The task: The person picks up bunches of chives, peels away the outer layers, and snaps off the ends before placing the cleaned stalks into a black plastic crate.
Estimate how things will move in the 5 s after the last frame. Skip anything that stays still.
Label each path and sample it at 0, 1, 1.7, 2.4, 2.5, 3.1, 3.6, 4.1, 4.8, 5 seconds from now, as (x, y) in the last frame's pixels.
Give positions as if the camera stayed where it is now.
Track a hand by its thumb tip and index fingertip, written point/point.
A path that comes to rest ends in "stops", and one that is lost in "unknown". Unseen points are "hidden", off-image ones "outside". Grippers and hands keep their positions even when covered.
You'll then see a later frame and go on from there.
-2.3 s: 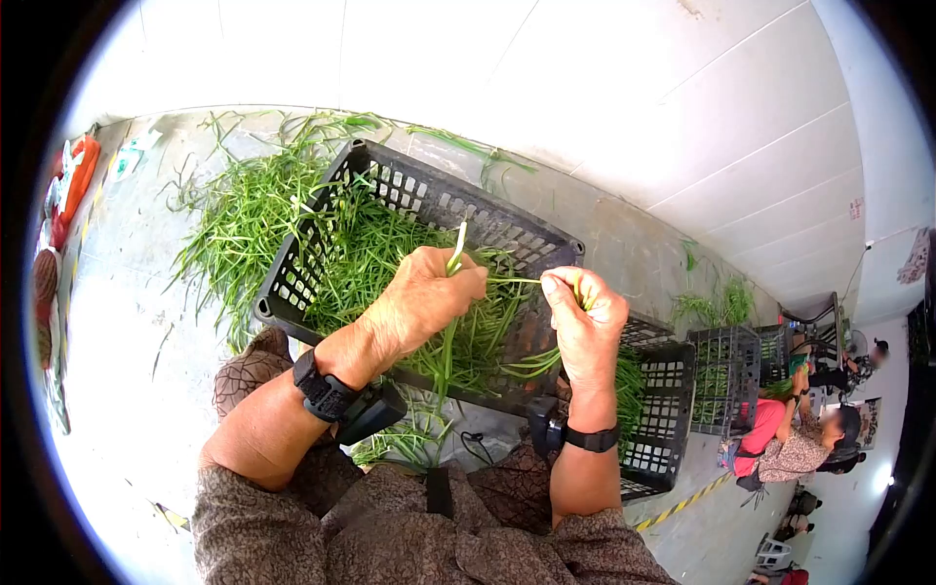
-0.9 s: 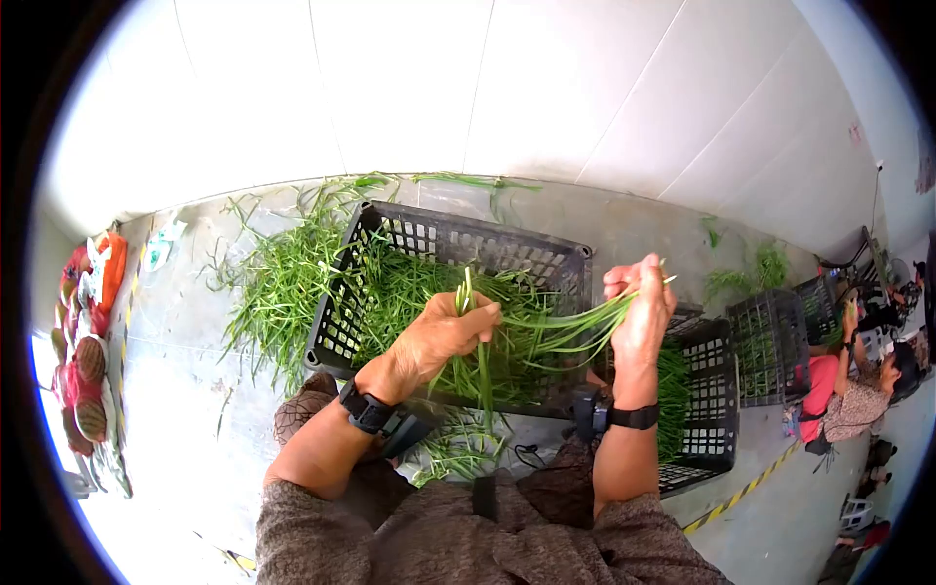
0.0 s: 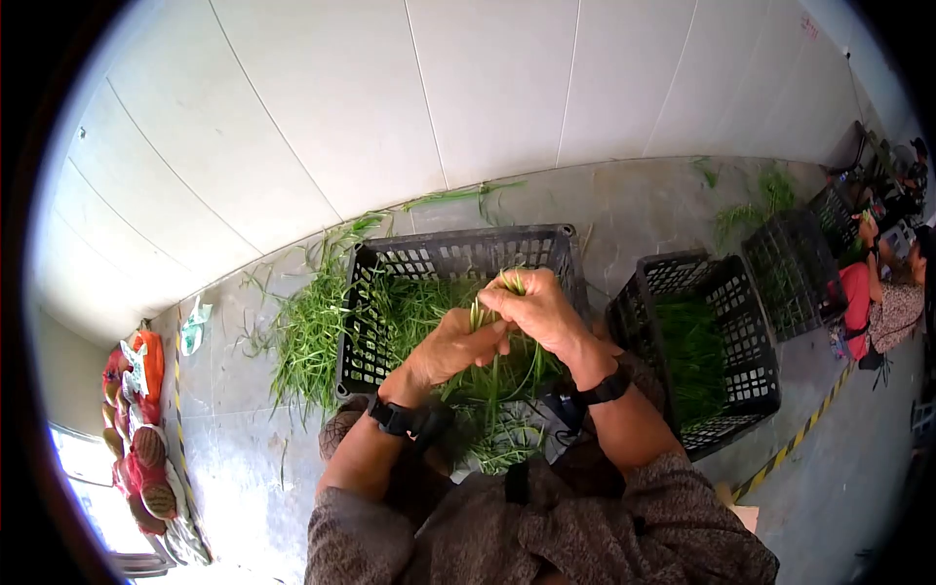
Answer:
bundle of aligned chives: (529, 333) (555, 328) (521, 352) (521, 353) (522, 353) (523, 347) (518, 336) (515, 323) (525, 328) (521, 332)
small bunch of chives: (483, 348) (455, 322) (467, 328) (473, 330) (473, 330) (472, 333) hidden hidden hidden hidden
left hand: (504, 325)/(510, 340) (476, 300)/(487, 304) (490, 326)/(492, 333) (499, 333)/(505, 340) (499, 334)/(507, 342) (495, 345)/(507, 351) (493, 345)/(505, 338) (451, 299)/(462, 277) (476, 304)/(492, 321) (485, 311)/(501, 330)
right hand: (486, 296)/(484, 305) (558, 229)/(546, 257) (469, 304)/(474, 308) (474, 298)/(477, 302) (474, 300)/(479, 303) (472, 306)/(468, 302) (483, 291)/(481, 297) (502, 269)/(498, 275) (487, 281)/(485, 287) (480, 288)/(476, 295)

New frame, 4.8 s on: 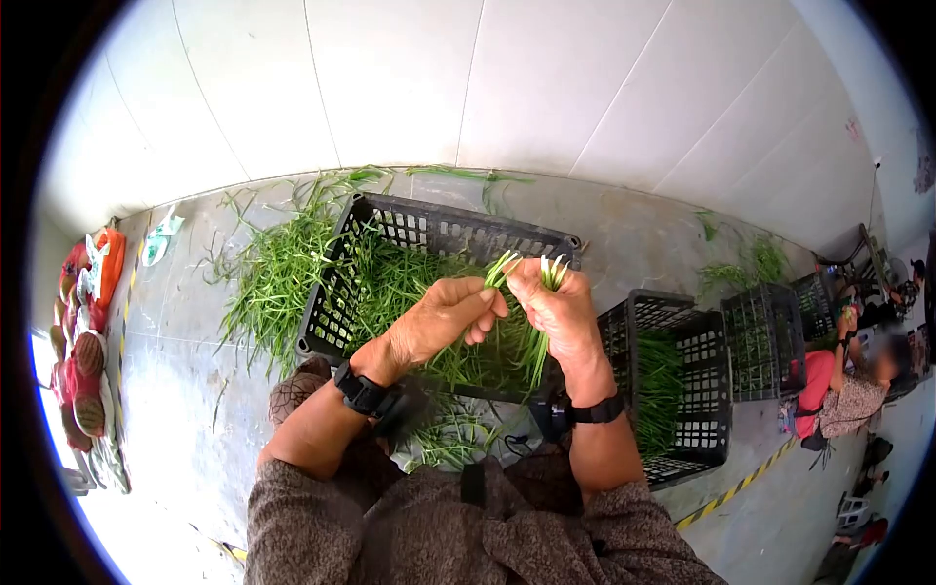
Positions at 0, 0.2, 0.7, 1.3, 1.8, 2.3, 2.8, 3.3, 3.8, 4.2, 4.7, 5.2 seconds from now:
bundle of aligned chives: (540, 333) (535, 336) (529, 337) (552, 325) (575, 321) (589, 306) (591, 314) (586, 343) (539, 361) (509, 346) (498, 351) (485, 383)
handful of chives: hidden hidden hidden hidden (450, 314) (450, 314) (443, 314) (453, 293) (412, 349) (400, 348) (411, 350) (411, 379)
left hand: (493, 294)/(503, 316) (501, 304)/(510, 327) (508, 315)/(512, 340) (484, 362)/(478, 370) (431, 279)/(427, 295) (442, 287)/(427, 298) (421, 304)/(417, 301) (418, 239)/(427, 244) (406, 246)/(425, 247) (425, 271)/(445, 277) (439, 275)/(459, 286) (448, 309)/(462, 324)
right hand: (516, 274)/(510, 280) (507, 279)/(499, 285) (522, 262)/(520, 289) (610, 240)/(591, 252) (625, 241)/(608, 252) (619, 239)/(602, 254) (609, 239)/(592, 257) (603, 257)/(586, 278) (543, 273)/(532, 295) (493, 262)/(488, 268) (487, 264)/(481, 260) (465, 307)/(462, 297)

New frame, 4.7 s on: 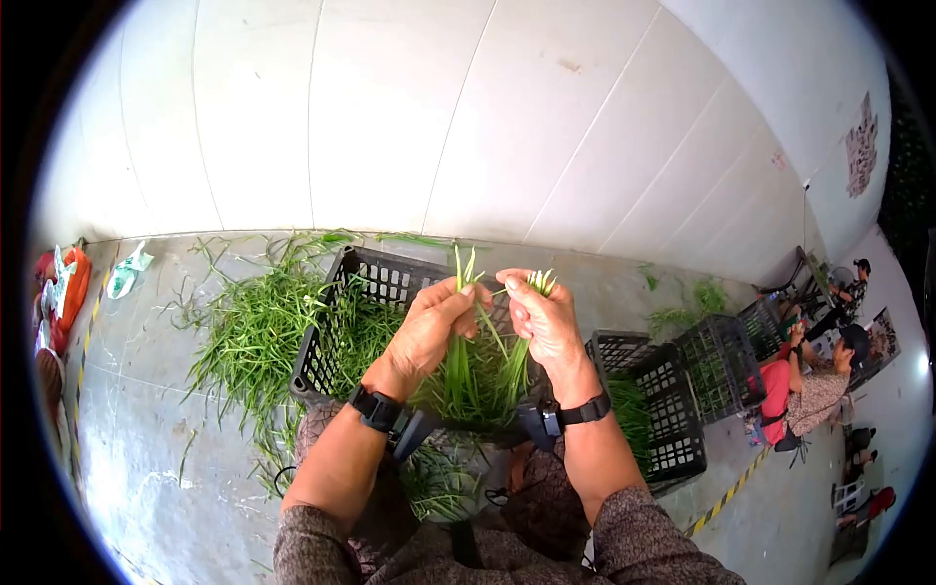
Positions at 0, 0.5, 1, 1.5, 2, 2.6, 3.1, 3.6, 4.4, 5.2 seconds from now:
bundle of aligned chives: (521, 351) (514, 377) (513, 347) (522, 349) (508, 359) (500, 361) (493, 353) (491, 360) (498, 358) (501, 359)
handful of chives: (459, 344) (455, 374) (472, 350) (478, 354) (456, 362) (444, 362) (446, 351) (438, 358) (451, 356) (456, 356)
left hand: (471, 290)/(487, 299) (477, 318)/(489, 332) (481, 311)/(495, 321) (493, 313)/(508, 321) (471, 316)/(486, 325) (456, 314)/(475, 317) (457, 316)/(476, 320) (451, 321)/(468, 327) (461, 318)/(475, 322) (465, 319)/(476, 319)
right hand: (511, 279)/(502, 279) (499, 310)/(491, 306) (507, 285)/(502, 290) (514, 286)/(509, 293) (501, 292)/(491, 303) (485, 299)/(476, 308) (480, 294)/(470, 297) (475, 305)/(467, 303) (481, 304)/(473, 307) (479, 308)/(473, 314)

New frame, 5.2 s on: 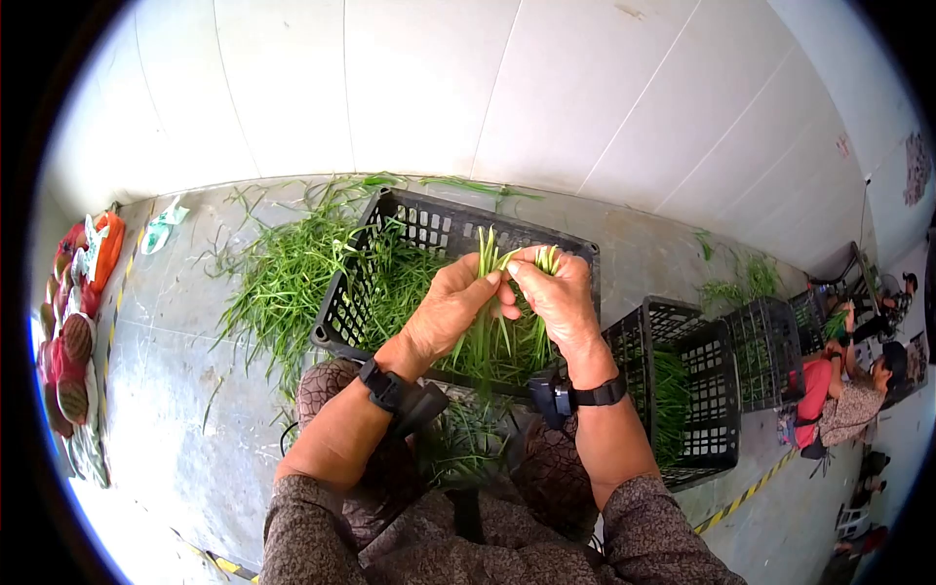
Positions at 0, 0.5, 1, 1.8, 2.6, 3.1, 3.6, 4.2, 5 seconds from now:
bundle of aligned chives: (538, 325) (538, 325) (536, 323) (583, 278) (536, 325) (533, 324) (532, 322) (540, 306) (528, 323)
handful of chives: (483, 319) (484, 320) (486, 319) (450, 303) (478, 314) (471, 311) (478, 310) (466, 292) (484, 301)
left hand: (500, 274)/(514, 274) (500, 273)/(515, 278) (502, 278)/(513, 284) (472, 272)/(475, 285) (503, 280)/(519, 295) (497, 273)/(519, 291) (499, 278)/(513, 286) (485, 262)/(503, 273) (508, 287)/(507, 308)
right hand: (517, 262)/(510, 269) (522, 260)/(514, 267) (516, 257)/(505, 263) (643, 229)/(624, 240) (527, 250)/(518, 257) (527, 254)/(516, 253) (525, 250)/(515, 250) (562, 232)/(541, 255) (505, 262)/(504, 268)

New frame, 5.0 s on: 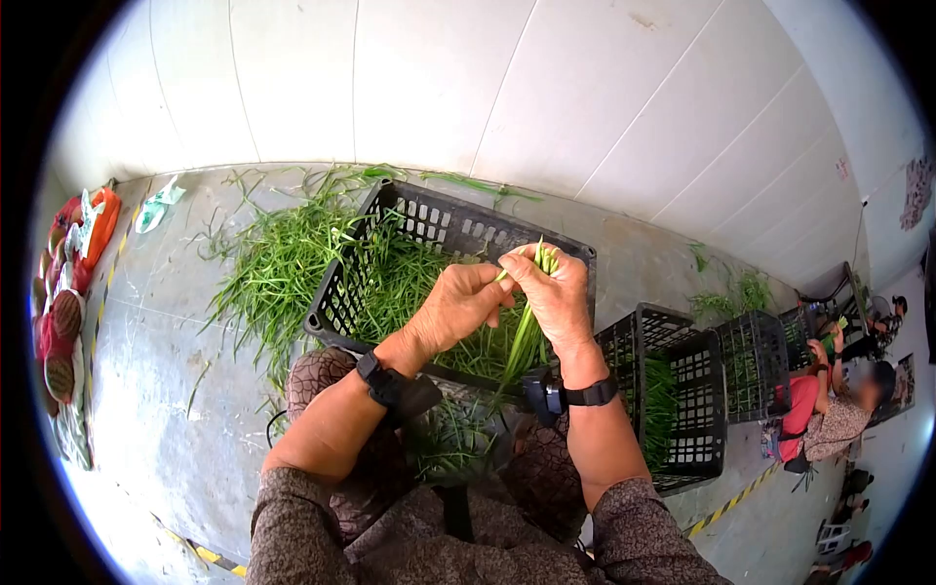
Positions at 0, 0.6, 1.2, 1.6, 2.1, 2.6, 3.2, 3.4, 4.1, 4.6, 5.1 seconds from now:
bundle of aligned chives: (529, 319) (529, 310) (534, 294) (533, 293) (531, 295) (530, 299) (559, 289) (587, 283) (624, 289) (619, 287) (608, 284)
loose handful of chives: hidden hidden hidden hidden hidden hidden hidden hidden (468, 312) (461, 313) (464, 286)
left hand: (511, 283)/(508, 304) (533, 319)/(538, 280) (512, 290)/(521, 303) (507, 287)/(522, 302) (510, 293)/(528, 307) (514, 295)/(527, 321) (503, 311)/(501, 330) (485, 312)/(481, 328) (459, 274)/(459, 277) (462, 290)/(459, 282) (467, 254)/(464, 251)
right hand: (510, 257)/(508, 263) (515, 253)/(517, 267) (560, 236)/(548, 241) (565, 234)/(545, 239) (544, 246)/(538, 243) (532, 249)/(523, 246) (609, 228)/(581, 244) (648, 232)/(626, 240) (685, 247)/(664, 248) (663, 229)/(641, 240) (645, 222)/(622, 235)

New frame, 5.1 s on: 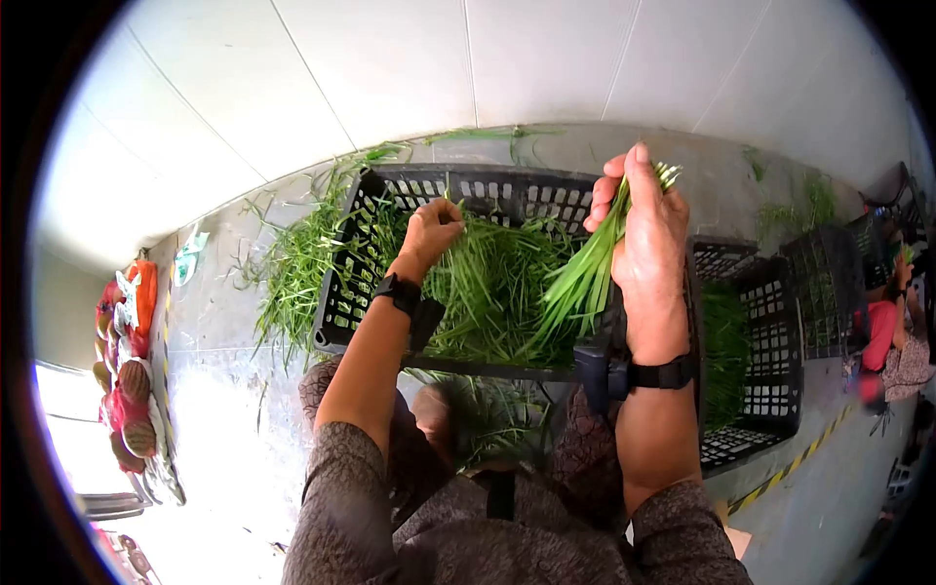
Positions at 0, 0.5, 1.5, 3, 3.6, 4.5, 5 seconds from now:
bundle of aligned chives: (603, 249) (556, 292) (527, 317) (522, 316) (538, 316) (512, 319) (507, 322)
loose handful of chives: (462, 263) (459, 254) (457, 265) (454, 283) (428, 310) (446, 311) (446, 317)
left hand: (460, 225)/(457, 223) (437, 243)/(442, 232) (445, 287)/(463, 289) (452, 252)/(469, 248) (439, 260)/(460, 265) (458, 258)/(483, 274) (453, 291)/(474, 311)
right hand: (640, 145)/(612, 172) (535, 190)/(547, 205) (490, 231)/(488, 228) (496, 226)/(499, 235) (498, 232)/(504, 247) (471, 240)/(466, 241) (462, 257)/(462, 254)

